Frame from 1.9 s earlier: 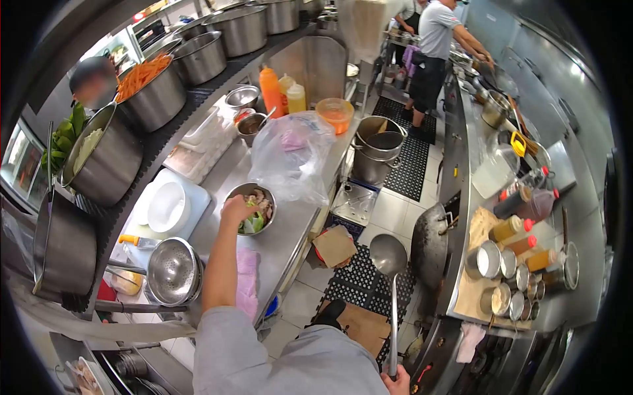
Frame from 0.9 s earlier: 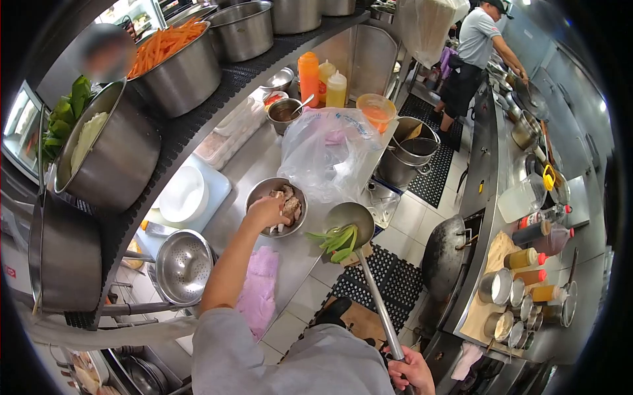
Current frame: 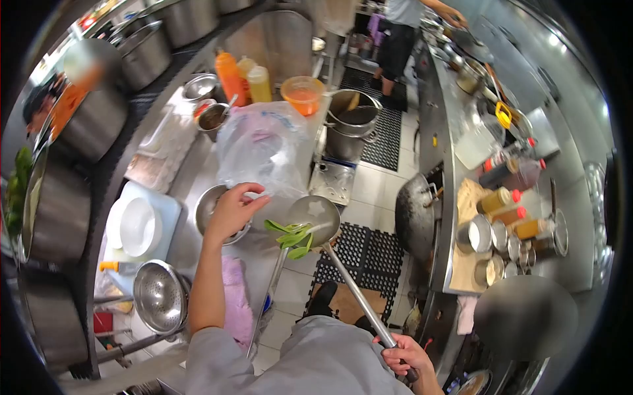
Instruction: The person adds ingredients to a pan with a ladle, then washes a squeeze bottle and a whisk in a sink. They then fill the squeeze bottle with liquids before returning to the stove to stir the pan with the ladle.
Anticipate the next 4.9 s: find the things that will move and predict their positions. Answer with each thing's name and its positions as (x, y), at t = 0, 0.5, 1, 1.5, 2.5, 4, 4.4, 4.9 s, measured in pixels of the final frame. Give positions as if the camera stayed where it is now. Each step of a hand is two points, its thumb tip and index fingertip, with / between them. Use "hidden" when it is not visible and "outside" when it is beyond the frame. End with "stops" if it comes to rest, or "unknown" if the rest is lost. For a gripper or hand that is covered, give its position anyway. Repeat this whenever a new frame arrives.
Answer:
long steel ladle: (339, 267) (454, 307) outside outside outside (432, 250) (438, 229) (457, 231)
bunch of green vegetable pieces: (292, 237) (427, 254) (491, 374) (467, 386) stops
white onion pieces: (315, 208) (464, 254) (507, 387) hidden hidden hidden hidden hidden
small metal spoon: hidden (510, 289) (510, 289) (510, 289) (510, 289) (510, 289) (512, 282) (524, 292)
left hand: (267, 203)/(262, 192) (362, 227)/(363, 221) (420, 306)/(418, 303) (356, 329)/(355, 326) (450, 235)/(445, 231) (425, 263)/(434, 255) (434, 231)/(435, 226) (465, 204)/(456, 201)
right hand: (386, 353)/(377, 343) outside/(425, 389) outside outside outside (484, 307)/(480, 304) (515, 290)/(513, 290) (523, 305)/(523, 302)

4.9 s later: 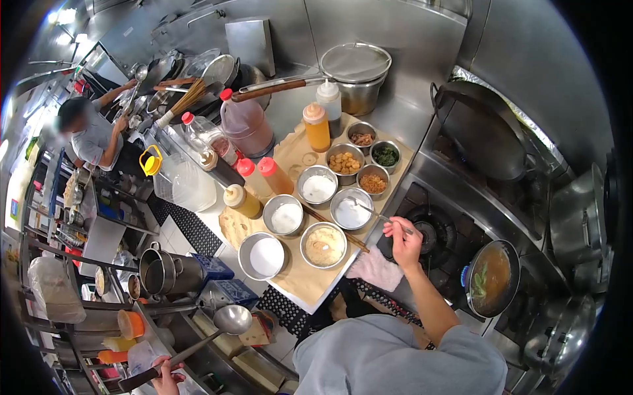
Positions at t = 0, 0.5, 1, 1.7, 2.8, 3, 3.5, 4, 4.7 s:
long steel ladle: (203, 344) (180, 311) (192, 269) (226, 258) (223, 264) (221, 262) (221, 261) (226, 261) (239, 262)
small metal spoon: (376, 213) (371, 204) (369, 210) (377, 210) (372, 201) (371, 206) (380, 205) (384, 207) (379, 203)
left hand: (162, 361)/(164, 358) (130, 378)/(132, 369) (132, 354)/(133, 340) (156, 328)/(159, 315) (162, 325)/(164, 315) (162, 323)/(165, 313) (161, 322)/(164, 312) (166, 322)/(168, 312) (185, 315)/(188, 306)
right hand: (396, 223)/(392, 220) (383, 200)/(382, 202) (385, 208)/(380, 210) (403, 207)/(395, 210) (386, 195)/(383, 196) (387, 197)/(382, 201) (402, 200)/(394, 202) (410, 204)/(402, 207) (407, 198)/(398, 200)

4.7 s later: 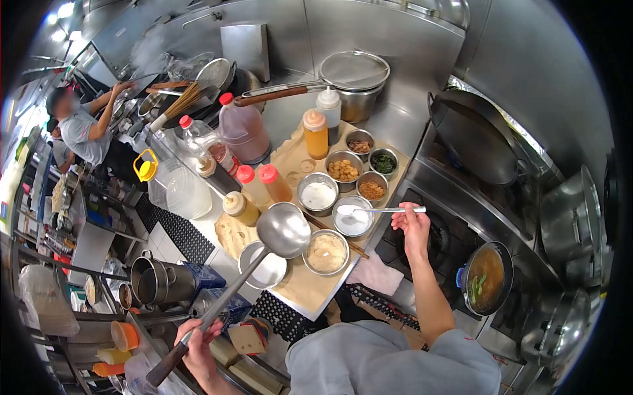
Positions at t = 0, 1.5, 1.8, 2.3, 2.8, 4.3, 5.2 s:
long steel ladle: (247, 272) (226, 289) (226, 285) (224, 286) (226, 283) (193, 297) (231, 292)
small metal spoon: (383, 209) (332, 279) (334, 265) (341, 249) (355, 246) (302, 214) (331, 249)
left hand: (194, 330)/(195, 320) (178, 345)/(179, 335) (179, 342)/(180, 332) (177, 344)/(179, 335) (177, 341)/(178, 332) (158, 357)/(159, 349) (187, 362)/(187, 351)
right hand: (410, 204)/(401, 206) (343, 287)/(340, 282) (346, 275)/(342, 271) (351, 247)/(349, 246) (374, 239)/(370, 241) (312, 204)/(309, 208) (326, 230)/(331, 230)

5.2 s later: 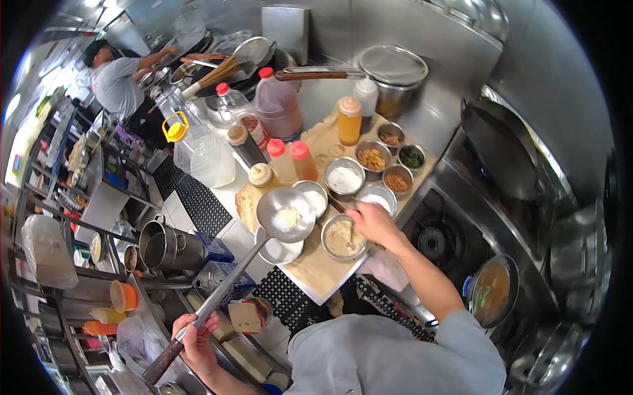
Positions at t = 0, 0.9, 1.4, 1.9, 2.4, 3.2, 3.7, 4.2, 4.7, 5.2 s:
long steel ladle: (247, 259) (440, 300) (470, 301) (462, 313) (470, 300) (485, 307) (472, 298) (475, 301) (486, 316) (487, 310)
small metal spoon: (351, 233) (334, 219) stops
left hand: (188, 326)/(189, 315) (396, 383)/(414, 368) (340, 355)/(337, 351) (334, 370)/(332, 370) (335, 369)/(333, 367) (333, 375)/(333, 373) (328, 380)/(325, 378) (296, 327)/(295, 322) (255, 172)/(241, 162) (242, 152)/(220, 144)
right hand: (350, 212)/(355, 213) (437, 361)/(438, 348) (471, 351)/(478, 345) (479, 370)/(477, 365) (476, 354)/(482, 346) (492, 369)/(500, 356) (478, 356)/(480, 345) (482, 363)/(484, 356) outside/(501, 389) (474, 366)/(489, 354)

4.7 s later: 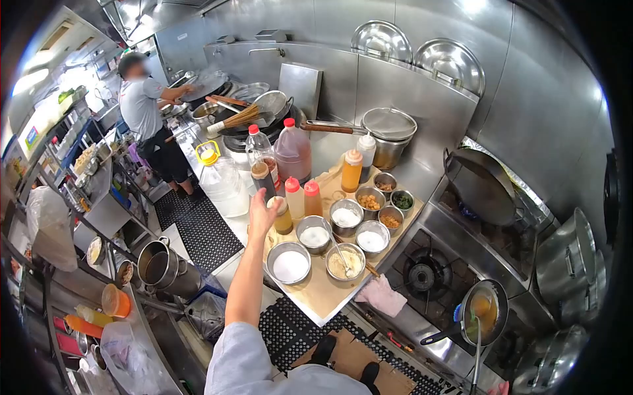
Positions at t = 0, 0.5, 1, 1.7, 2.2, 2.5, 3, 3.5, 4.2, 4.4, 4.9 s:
dark sauce squeeze bottle: (263, 181) (263, 183) (265, 181) (223, 184) (327, 346) outside hidden hidden hidden hidden hidden
red-capped amber squeeze bottle: (313, 199) (313, 199) (313, 199) (322, 185) (364, 342) outside outside hidden hidden hidden hidden
left hand: (277, 199)/(264, 191) (266, 183)/(246, 175) (270, 179)/(255, 164) (224, 186)/(215, 163) unknown
right hand: (498, 389)/(509, 381) (475, 357)/(487, 346) (297, 208)/(307, 191) (312, 178)/(327, 169) unknown

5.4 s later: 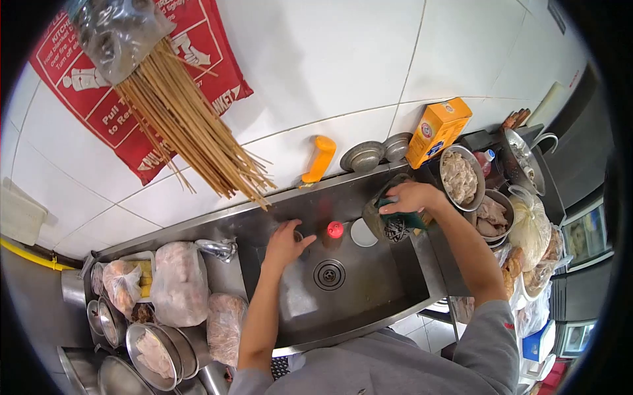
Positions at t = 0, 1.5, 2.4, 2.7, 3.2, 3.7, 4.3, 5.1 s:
dark sauce squeeze bottle: (295, 237) (303, 291) (320, 300) (321, 296) (319, 290) (324, 296) (323, 294) (313, 289)
pale soapy scrubbing pad: (393, 197) (310, 261) (322, 279) (325, 282) (333, 270) (324, 290) (336, 272) (331, 264)
left hand: (311, 237)/(298, 221) (294, 284)/(308, 294) (314, 283)/(323, 291) (312, 279)/(325, 287) (316, 273)/(323, 284) (318, 279)/(329, 288) (319, 277)/(330, 287) (312, 277)/(322, 285)
right hand: (387, 214)/(390, 196) (305, 267)/(307, 253) (321, 287)/(319, 272) (325, 284)/(329, 277) (324, 275)/(327, 267) (319, 293)/(323, 286) (323, 288)/(330, 277) (324, 261)/(331, 261)

